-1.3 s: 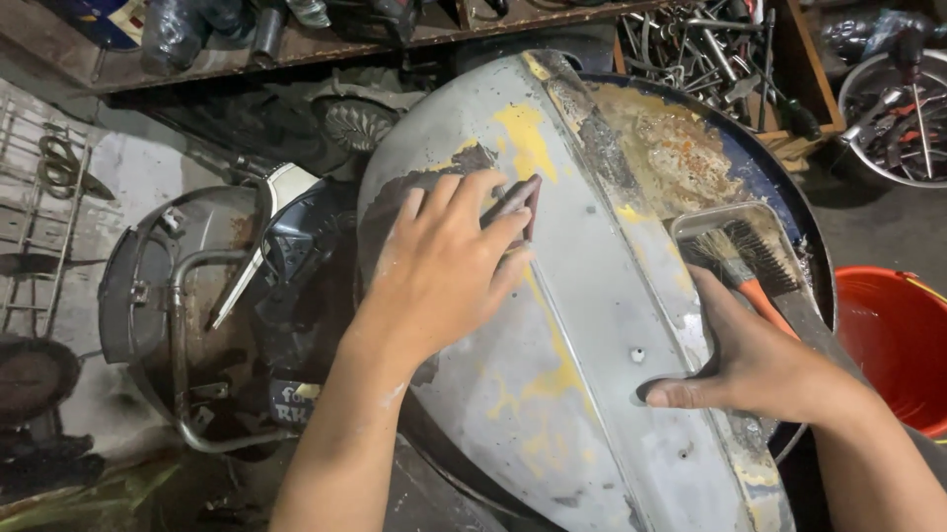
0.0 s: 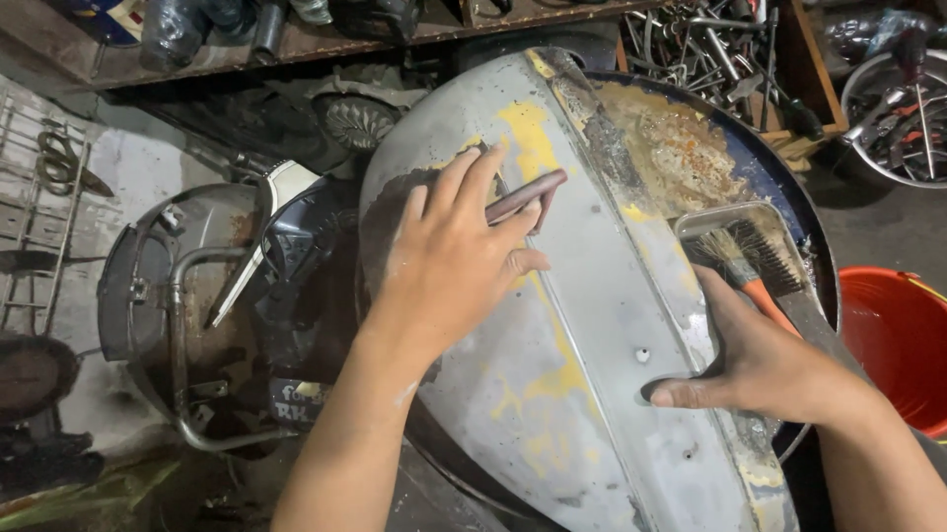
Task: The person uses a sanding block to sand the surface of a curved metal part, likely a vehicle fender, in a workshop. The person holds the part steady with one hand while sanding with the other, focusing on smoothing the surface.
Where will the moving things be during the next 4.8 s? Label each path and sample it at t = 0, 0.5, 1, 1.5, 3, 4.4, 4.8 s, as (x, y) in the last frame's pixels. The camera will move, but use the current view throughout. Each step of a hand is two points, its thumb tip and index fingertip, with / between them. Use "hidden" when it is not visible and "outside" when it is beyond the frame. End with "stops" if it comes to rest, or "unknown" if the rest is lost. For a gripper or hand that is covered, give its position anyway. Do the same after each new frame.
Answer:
folded maroon sandpaper: (533, 197) (548, 223) (548, 227) (554, 235) (551, 238) (535, 211) (544, 226)
left hand: (540, 266)/(531, 216) (556, 279)/(534, 253) (566, 281)/(534, 270) (573, 294)/(524, 277) (544, 267)/(528, 269) (527, 249)/(509, 251) (524, 248)/(514, 253)
right hand: (657, 392)/(658, 273) (659, 390)/(656, 271) (656, 389)/(656, 270) (655, 387)/(665, 268) (659, 391)/(670, 265) (661, 384)/(680, 259) (659, 387)/(671, 261)

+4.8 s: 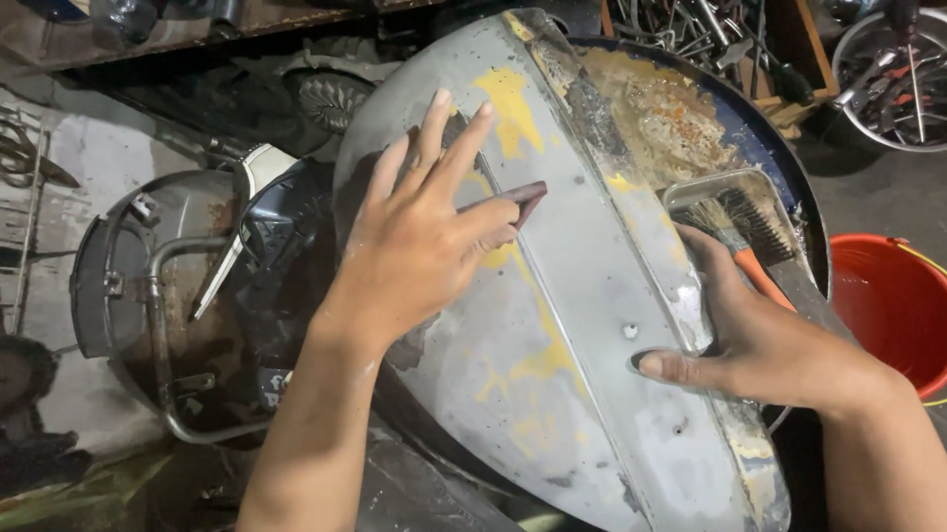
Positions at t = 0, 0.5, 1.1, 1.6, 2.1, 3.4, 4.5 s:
folded maroon sandpaper: (524, 199) (530, 210) (532, 210) (536, 213) (532, 204) (538, 217) (483, 162)
left hand: (504, 224)/(493, 230) (511, 226)/(501, 237) (519, 222)/(498, 239) (527, 225)/(503, 245) (518, 216)/(494, 242) (528, 234)/(515, 249) (496, 213)/(482, 186)

